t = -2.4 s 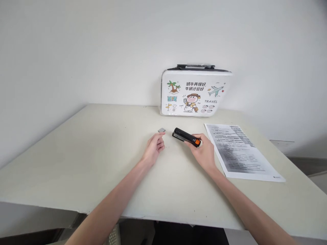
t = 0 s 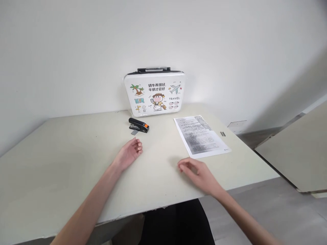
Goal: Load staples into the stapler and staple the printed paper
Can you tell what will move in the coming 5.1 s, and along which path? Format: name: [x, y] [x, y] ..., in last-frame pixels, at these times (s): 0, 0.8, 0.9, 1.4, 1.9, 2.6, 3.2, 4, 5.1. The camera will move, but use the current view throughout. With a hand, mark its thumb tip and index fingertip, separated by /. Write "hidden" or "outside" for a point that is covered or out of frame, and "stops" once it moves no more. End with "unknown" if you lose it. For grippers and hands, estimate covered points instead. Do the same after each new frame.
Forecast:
black stapler with orange button: [139, 125] [139, 125] [139, 125] [139, 125] [140, 128] [149, 145] [164, 170] stops
left hand: [137, 139]/[137, 142] [126, 139]/[119, 145] [125, 139]/[119, 145] [127, 137]/[124, 145] [135, 123]/[137, 121] [145, 144]/[144, 140] [162, 175]/[161, 165] [137, 177]/[138, 174] [138, 142]/[139, 136]
right hand: [183, 164]/[179, 166] [179, 168]/[177, 171] [179, 168]/[177, 172] [181, 169]/[179, 172] [180, 169]/[178, 173] [181, 168]/[178, 171] [179, 163]/[175, 166] [172, 171]/[172, 164] [172, 171]/[172, 165]

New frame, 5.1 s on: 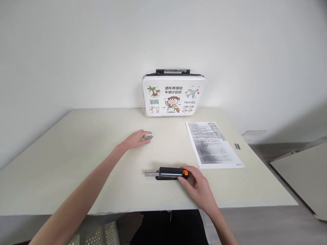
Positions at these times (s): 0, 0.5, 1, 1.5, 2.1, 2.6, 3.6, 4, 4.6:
black stapler with orange button: [172, 174] [173, 173] [173, 173] [173, 174] [174, 174] [175, 174] [174, 178] stops
silver staple strip: [148, 137] [145, 137] [138, 143] [130, 163] [152, 174] [153, 174] [152, 183] hidden hidden
left hand: [150, 141]/[151, 135] [150, 141]/[150, 137] [148, 144]/[148, 139] [129, 158]/[136, 168] [153, 176]/[154, 173] [154, 174]/[154, 173] [148, 188]/[153, 182] [161, 189]/[161, 185] [162, 175]/[159, 171]
right hand: [181, 177]/[181, 169] [182, 177]/[181, 170] [182, 176]/[181, 170] [182, 178]/[183, 170] [183, 177]/[183, 170] [183, 178]/[183, 171] [182, 180]/[182, 172] [182, 183]/[182, 176] [183, 184]/[183, 176]

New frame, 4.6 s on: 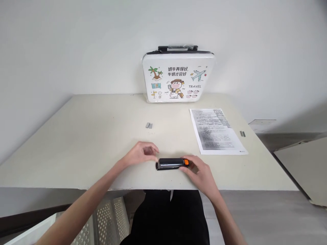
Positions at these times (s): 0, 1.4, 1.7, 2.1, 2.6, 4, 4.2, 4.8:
black stapler with orange button: [173, 163] [214, 161] [214, 159] [210, 159] [207, 158] [206, 159] [206, 158] [204, 157]
printed paper: [216, 131] [169, 155] [173, 161] [173, 161] [177, 162] stops
left hand: [161, 159]/[158, 156] [156, 184]/[172, 174] [167, 199]/[179, 183] [194, 172]/[196, 148] [202, 172]/[200, 144] [203, 171]/[201, 146] stops
right hand: [181, 167]/[182, 160] [225, 168]/[224, 161] [222, 163]/[220, 156] [207, 143]/[199, 141] [200, 143]/[194, 139] [200, 143]/[193, 141] stops

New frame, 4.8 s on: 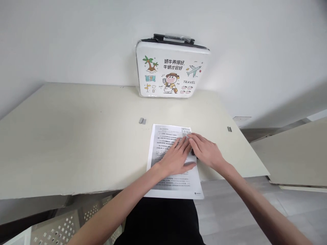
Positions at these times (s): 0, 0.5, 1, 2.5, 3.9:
black stapler with orange button: [198, 152] [203, 153] [208, 153] [223, 154] [166, 151]
printed paper: [173, 159] [173, 159] [173, 159] [188, 148] [212, 134]
left hand: [198, 165]/[196, 142] [198, 164]/[196, 143] [197, 165]/[192, 140] [183, 175]/[185, 152] [135, 146]/[139, 147]
right hand: [193, 140]/[187, 137] [192, 141]/[187, 137] [190, 142]/[185, 135] [223, 159]/[227, 155] [178, 152]/[173, 144]

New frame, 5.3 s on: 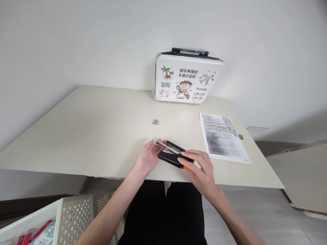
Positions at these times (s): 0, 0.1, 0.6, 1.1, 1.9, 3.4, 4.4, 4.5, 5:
black stapler with orange button: [175, 155] [174, 156] [174, 159] [170, 155] [148, 130] [153, 117] stops
silver staple strip: hidden hidden [150, 148] [142, 149] [127, 150] [176, 157] [246, 136] stops
left hand: [154, 141]/[160, 141] [155, 142]/[161, 142] [151, 142]/[154, 141] [150, 146]/[156, 139] [131, 145]/[133, 144] [173, 144]/[178, 145] [156, 146]/[156, 146] stops
right hand: [189, 162]/[178, 160] [186, 163]/[175, 163] [189, 164]/[177, 166] [191, 162]/[178, 159] [151, 134]/[156, 131] [172, 163]/[170, 152] [244, 139]/[243, 136] [244, 140]/[245, 135] [211, 152]/[211, 140]

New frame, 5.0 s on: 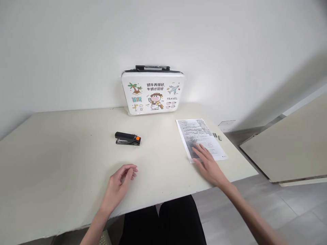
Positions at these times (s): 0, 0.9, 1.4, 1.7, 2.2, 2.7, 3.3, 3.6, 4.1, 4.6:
black stapler with orange button: [128, 139] [128, 138] [123, 132] stops
printed paper: [199, 140] [199, 138] [199, 138] [199, 138] [199, 139] [176, 154] [159, 167] stops
left hand: [135, 170]/[136, 171] [143, 156]/[143, 149] [133, 145]/[131, 139] [132, 145]/[131, 139] [132, 145]/[130, 140] [136, 147]/[134, 142] [138, 151]/[135, 141] [139, 151]/[135, 142] [138, 152]/[137, 143] [122, 135]/[123, 128]
right hand: [195, 160]/[192, 148] [180, 171]/[175, 160] [180, 170]/[175, 161] [184, 168]/[181, 157] [201, 167]/[202, 154] [182, 188]/[181, 171] [191, 163]/[187, 161] [189, 160]/[186, 161] [190, 160]/[187, 161] [192, 161]/[187, 160]

